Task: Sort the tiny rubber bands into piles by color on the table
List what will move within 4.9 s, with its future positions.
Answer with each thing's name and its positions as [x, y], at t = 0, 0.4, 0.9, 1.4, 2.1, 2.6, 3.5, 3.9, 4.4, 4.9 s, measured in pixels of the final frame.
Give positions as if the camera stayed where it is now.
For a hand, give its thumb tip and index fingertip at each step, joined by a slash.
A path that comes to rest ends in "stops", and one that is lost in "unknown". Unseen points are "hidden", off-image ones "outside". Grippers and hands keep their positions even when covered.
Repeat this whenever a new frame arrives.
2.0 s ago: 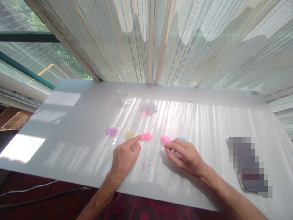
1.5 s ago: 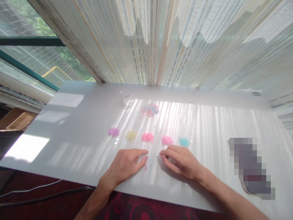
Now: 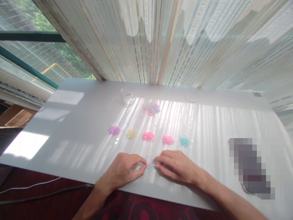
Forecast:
left hand: [145, 164]/[145, 167] [150, 168]/[150, 156] [151, 162]/[152, 159] [153, 158]/[154, 159] [152, 157]/[155, 158] [152, 156]/[154, 158] [152, 156]/[155, 158] [156, 160]/[160, 154] [156, 159]/[158, 160] [156, 158]/[157, 160]
right hand: [157, 166]/[155, 164] [160, 158]/[159, 159] [161, 156]/[161, 158] [161, 158]/[159, 159] [164, 157]/[162, 158] [164, 157]/[163, 158] [165, 157]/[162, 159] [165, 158]/[162, 160] stops

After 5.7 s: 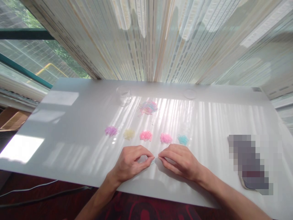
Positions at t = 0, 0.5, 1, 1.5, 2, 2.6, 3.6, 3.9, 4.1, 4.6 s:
coral pink rubber band: [156, 157] [156, 155] [156, 156] [140, 138] [141, 139] hidden hidden hidden hidden hidden
coral pink rubber band: hidden hidden hidden [146, 161] [146, 161] [146, 161] [151, 159] [153, 159] [156, 158] [156, 158]
left hand: [152, 157]/[152, 159] [150, 156]/[152, 158] [151, 156]/[152, 156] [136, 139]/[138, 140] [137, 139]/[138, 140] [138, 147]/[141, 146] [147, 158]/[150, 159] [149, 159]/[152, 161] [151, 159]/[153, 158] [152, 158]/[154, 158]
right hand: [162, 158]/[160, 159] [163, 156]/[159, 157] [164, 157]/[161, 158] [163, 155]/[159, 154] [164, 155]/[159, 156] [161, 156]/[158, 158] [156, 167]/[156, 160] [160, 159]/[159, 160] stops

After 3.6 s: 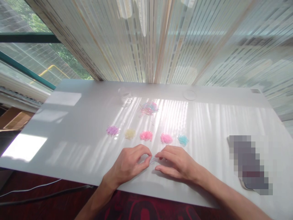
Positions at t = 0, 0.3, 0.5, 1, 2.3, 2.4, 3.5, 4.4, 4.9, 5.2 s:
coral pink rubber band: [152, 158] [154, 158] [156, 157] [157, 157] [158, 155] [158, 155] [142, 137] [142, 139] hidden hidden
left hand: [147, 157]/[151, 159] [150, 158]/[152, 160] [152, 158]/[153, 157] [153, 157]/[154, 158] [154, 157]/[156, 156] [154, 156]/[156, 157] [138, 139]/[140, 140] [139, 139]/[140, 140] [148, 163]/[151, 158] [147, 159]/[150, 156]
right hand: [157, 166]/[157, 159] [160, 158]/[159, 159] [162, 158]/[160, 159] [161, 158]/[160, 159] [163, 156]/[160, 157] [163, 156]/[161, 157] [165, 153]/[160, 151] [165, 146]/[162, 147] [164, 161]/[159, 160] [157, 161]/[154, 159]

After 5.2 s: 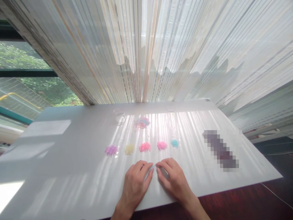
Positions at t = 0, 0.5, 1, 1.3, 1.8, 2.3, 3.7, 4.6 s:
light blue rubber band: [154, 168] [153, 168] [151, 167] [147, 161] [151, 162] [152, 163] [150, 162] [169, 136]
left hand: [151, 168]/[153, 165] [148, 168]/[151, 168] [144, 169]/[145, 166] [144, 163]/[144, 163] [149, 166]/[150, 163] [150, 167]/[148, 157] [146, 166]/[148, 165] [149, 167]/[151, 167]
right hand: [160, 168]/[157, 167] [159, 173]/[155, 164] [159, 167]/[156, 169] [151, 168]/[149, 163] [154, 162]/[154, 165] [157, 158]/[156, 161] [154, 164]/[151, 164] [172, 137]/[169, 139]

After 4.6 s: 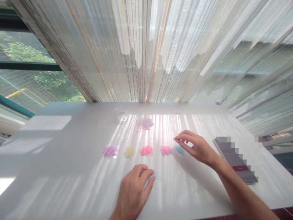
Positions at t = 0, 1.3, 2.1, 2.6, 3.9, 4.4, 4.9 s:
light blue rubber band: [174, 141] [186, 143] [185, 146] [185, 145] hidden hidden hidden
left hand: [149, 175]/[153, 174] [149, 174]/[151, 173] [149, 174]/[151, 174] [149, 174]/[152, 174] [147, 173]/[150, 171] [155, 177]/[158, 174] [153, 176]/[156, 173]
right hand: [178, 142]/[175, 143] [189, 143]/[187, 146] [187, 145]/[188, 151] [188, 142]/[189, 150] [161, 175]/[160, 179] [162, 175]/[160, 177] [163, 172]/[160, 174]

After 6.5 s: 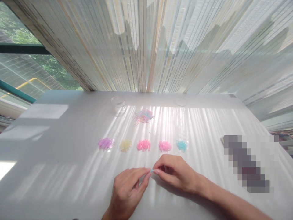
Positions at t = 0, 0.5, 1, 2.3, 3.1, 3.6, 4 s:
turquoise rubber band: [152, 171] [152, 170] [152, 171] [154, 172] [186, 144] hidden hidden
left hand: [148, 174]/[150, 172] [146, 173]/[148, 171] [148, 173]/[150, 173] [147, 173]/[149, 175] [146, 172]/[149, 173] [144, 172]/[148, 171] [143, 173]/[145, 168]
right hand: [155, 171]/[155, 173] [155, 176]/[153, 168] [157, 175]/[155, 174] [160, 171]/[158, 174] [188, 143]/[189, 147] [191, 141]/[189, 143] [167, 163]/[162, 164]

